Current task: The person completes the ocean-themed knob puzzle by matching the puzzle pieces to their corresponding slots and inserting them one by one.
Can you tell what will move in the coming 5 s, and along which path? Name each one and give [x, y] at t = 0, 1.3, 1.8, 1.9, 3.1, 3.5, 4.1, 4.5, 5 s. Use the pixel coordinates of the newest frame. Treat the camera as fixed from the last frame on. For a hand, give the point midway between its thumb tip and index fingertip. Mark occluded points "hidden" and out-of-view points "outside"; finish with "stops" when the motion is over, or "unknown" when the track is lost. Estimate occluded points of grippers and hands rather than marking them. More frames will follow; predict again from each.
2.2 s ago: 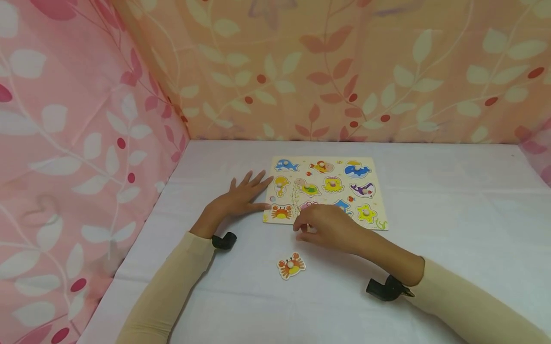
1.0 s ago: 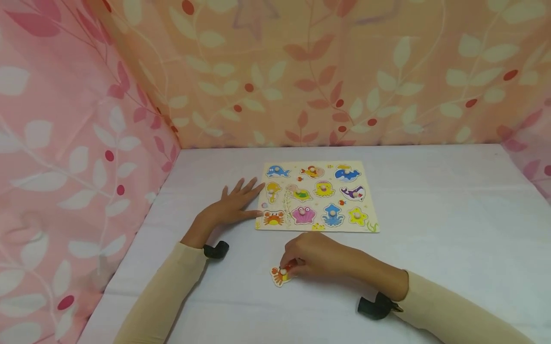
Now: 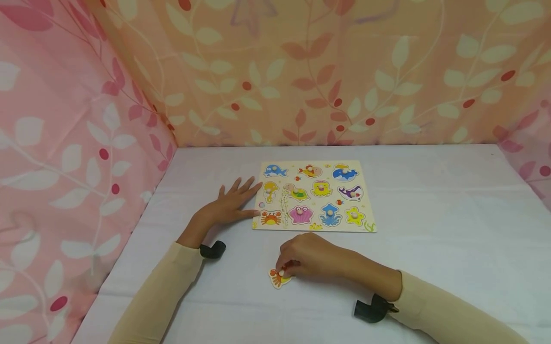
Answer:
orange crab puzzle piece: [282, 275] [281, 264] [282, 261] [283, 258] [285, 252] [285, 244] [283, 222] [275, 218] [274, 218]
right hand: [277, 278] [276, 267] [278, 262] [278, 261] [281, 255] [282, 248] [278, 225] [272, 219] [267, 217]

